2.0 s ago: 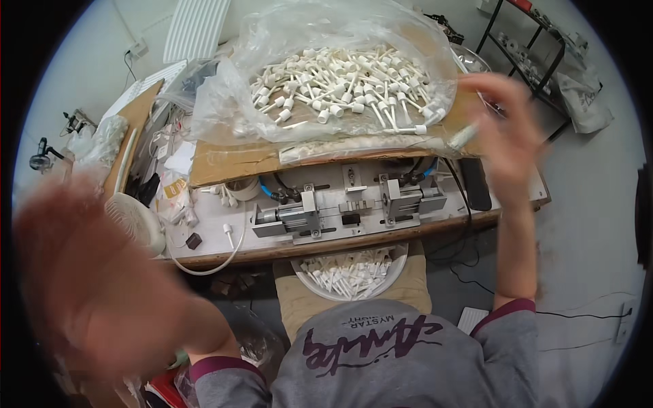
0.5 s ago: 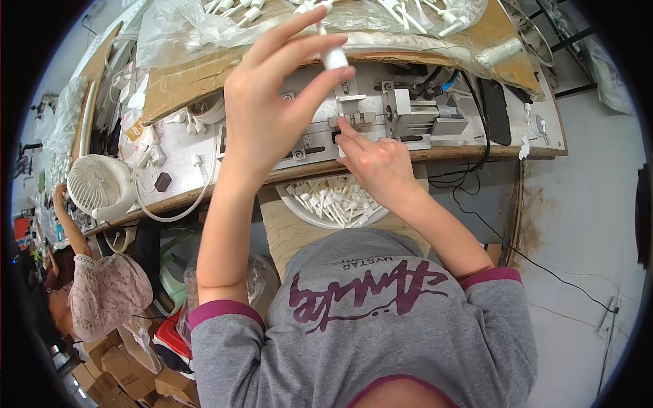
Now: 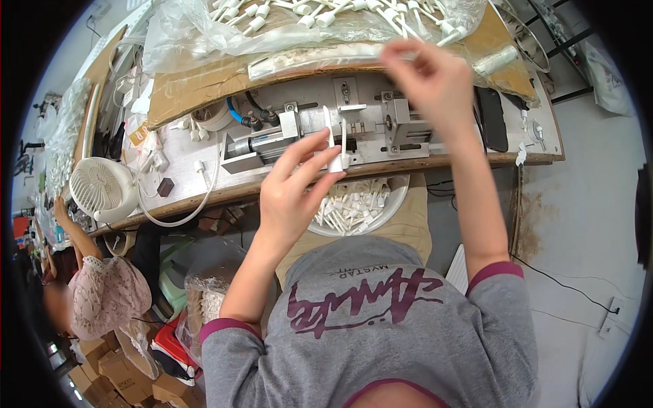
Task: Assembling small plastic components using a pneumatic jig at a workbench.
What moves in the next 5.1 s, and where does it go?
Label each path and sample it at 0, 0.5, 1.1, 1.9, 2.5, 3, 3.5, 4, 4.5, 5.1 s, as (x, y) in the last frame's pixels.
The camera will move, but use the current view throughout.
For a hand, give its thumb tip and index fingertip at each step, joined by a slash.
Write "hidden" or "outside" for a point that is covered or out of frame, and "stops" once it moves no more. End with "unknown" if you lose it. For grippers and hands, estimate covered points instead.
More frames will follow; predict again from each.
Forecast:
white plastic applicator: (334, 148) (344, 126) hidden hidden hidden hidden hidden hidden hidden hidden
white plastic applicator: hidden hidden (360, 127) (344, 126) hidden hidden hidden hidden hidden hidden
white plastic applicator: hidden hidden (360, 107) (397, 134) (343, 153) (345, 129) (347, 178) hidden hidden hidden
white plastic applicator: hidden hidden (381, 124) (416, 146) (406, 132) (394, 134) (349, 144) (344, 128) hidden hidden
left hand: (337, 173)/(337, 147) (347, 167)/(349, 152) (363, 146)/(348, 105) (352, 169)/(351, 150) (354, 178)/(350, 153) (350, 168)/(351, 151) (348, 211)/(349, 188) (365, 228)/(362, 204) (355, 229)/(354, 213) (380, 215)/(378, 181)
right hand: (381, 66)/(388, 57) (402, 26)/(409, 9) (385, 108)/(375, 94) (397, 137)/(394, 122) (385, 143)/(393, 102) (383, 162)/(394, 141) (361, 179)/(361, 162) (355, 171)/(356, 159) (342, 10)/outside outside

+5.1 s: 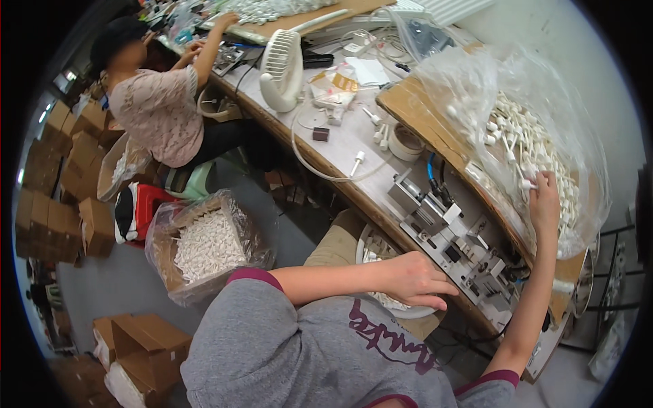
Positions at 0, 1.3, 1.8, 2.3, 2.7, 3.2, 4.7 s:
white plastic applicator: (529, 185) (475, 255) (458, 249) (463, 247) hidden hidden hidden
white plastic applicator: hidden (521, 271) (505, 256) (482, 264) (459, 288) (456, 302) (480, 295)
white plastic applicator: hidden (546, 270) (510, 293) (499, 302) (486, 315) (504, 315) (510, 292)
left hand: (440, 309)/(456, 291) (469, 273)/(479, 248) (433, 270)/(445, 263) (439, 269)/(446, 262) (447, 293)/(460, 282) (436, 313)/(454, 303) (441, 272)/(441, 264)
right hand: (535, 185)/(536, 175) (532, 249)/(522, 251) (500, 275)/(489, 271) (483, 286)/(480, 281) (465, 301)/(467, 292) (482, 298)/(475, 297) (499, 286)/(487, 284)

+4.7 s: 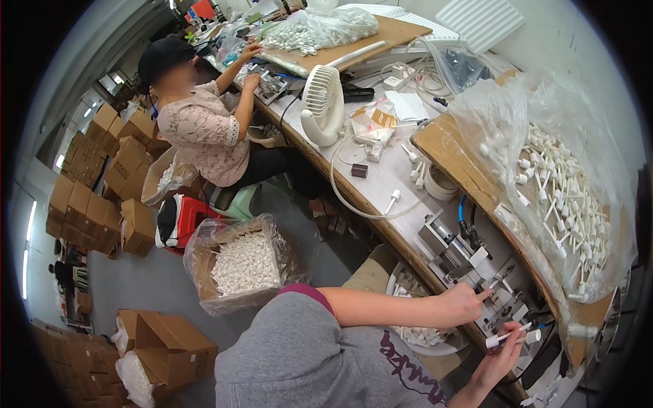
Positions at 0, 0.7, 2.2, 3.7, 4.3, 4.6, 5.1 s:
white plastic applicator: (499, 339) (484, 333) hidden hidden hidden hidden hidden
white plastic applicator: (530, 337) (527, 331) (490, 296) (484, 289) (486, 285) (440, 327) hidden
white plastic applicator: hidden hidden hidden (507, 317) (493, 310) (479, 299) (488, 285)
left hand: (466, 312)/(467, 304) (471, 336)/(484, 331) (470, 308)/(490, 299) (462, 309)/(474, 302) (462, 308)/(475, 302) (428, 338)/(441, 329) (421, 344)/(435, 329)
right hand: (520, 330)/(508, 327) (516, 331)/(506, 326) (530, 272)/(538, 260) (497, 324)/(504, 319) (477, 324)/(493, 318) (465, 316)/(477, 310) (467, 309)/(472, 306)

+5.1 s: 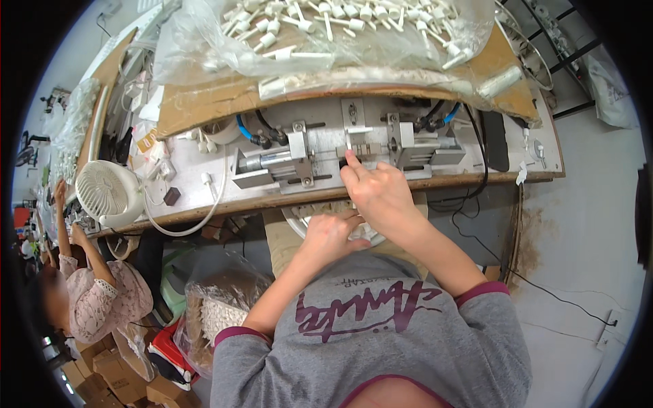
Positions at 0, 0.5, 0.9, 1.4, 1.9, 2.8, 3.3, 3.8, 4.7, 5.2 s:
white plastic applicator: hidden hidden hidden hidden hidden hidden (390, 193) (375, 207) (368, 206) (358, 180)
left hand: (365, 245)/(361, 221) (358, 254)/(350, 221) (356, 248)/(351, 221) (357, 252)/(354, 228) (348, 249)/(347, 230) (358, 248)/(356, 235) (388, 223)/(390, 187) (372, 248)/(376, 227) (371, 242)/(371, 218) (363, 209)/(359, 189)
right hand: (357, 186)/(357, 179) (341, 36)/(349, 35) (341, 34)/(343, 32) (356, 38)/(357, 36) (543, 126)/(540, 125) (531, 132)/(529, 131) (400, 172)/(404, 168) (393, 165)/(391, 165) (369, 166)/(363, 157) (389, 167)/(380, 164)

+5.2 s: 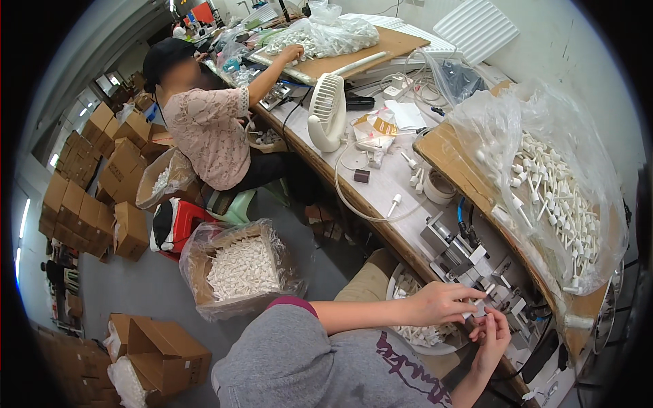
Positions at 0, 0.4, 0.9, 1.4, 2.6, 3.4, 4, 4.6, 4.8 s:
white plastic applicator: (477, 304) (485, 289) (485, 284) (485, 282) hidden hidden hidden hidden hidden
white plastic applicator: hidden hidden hidden hidden hidden (527, 217) (495, 283) (487, 282) (480, 284)
white plastic applicator: hidden hidden hidden hidden hidden hidden (543, 224) (551, 252) (540, 263)
white plastic applicator: hidden hidden hidden hidden hidden hidden hidden (562, 254) (536, 291)
left hand: (461, 321)/(474, 309) (462, 312)/(470, 303) (460, 308)/(470, 301) (462, 307)/(471, 299) (500, 216)/(502, 206) (519, 217)/(528, 208) (482, 301)/(494, 288) (464, 305)/(476, 298) (460, 302)/(475, 292)
right hand: (492, 314)/(488, 308) (487, 322)/(485, 317) (502, 313)/(500, 307) (506, 167)/(508, 155) (514, 205)/(517, 191) (540, 236)/(549, 226) (545, 233)/(554, 227) (558, 252)/(554, 248) (549, 275)/(534, 275)

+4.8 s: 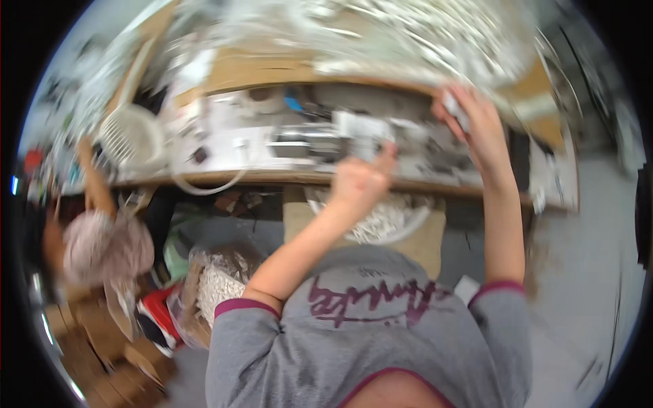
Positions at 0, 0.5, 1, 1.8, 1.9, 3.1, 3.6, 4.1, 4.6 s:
white plastic applicator: (438, 78) (424, 127) (391, 134) (395, 144) (396, 135) hidden hidden hidden hidden
white plastic applicator: hidden hidden hidden (426, 193) (425, 192) (392, 139) hidden hidden hidden
white plastic applicator: (455, 110) (452, 125) (468, 133) (465, 179) (465, 179) (459, 161) (421, 174) (392, 145) (392, 138)
white plastic applicator: hidden hidden hidden hidden hidden hidden (444, 64) (435, 57) (443, 93)
left hand: (385, 176)/(390, 155) (426, 174)/(422, 146) (400, 180)/(398, 164) (388, 180)/(393, 166) (390, 176)/(394, 162) (387, 177)/(393, 165) (413, 189)/(415, 159) (387, 180)/(392, 165) (391, 177)/(395, 157)
right hand: (457, 84)/(439, 95) (438, 131)/(428, 133) (456, 125)/(444, 152) (444, 169)/(428, 183) (443, 169)/(426, 184) (467, 161)/(445, 164) (427, 179)/(436, 158) (448, 59)/(441, 43) (437, 108)/(432, 91)

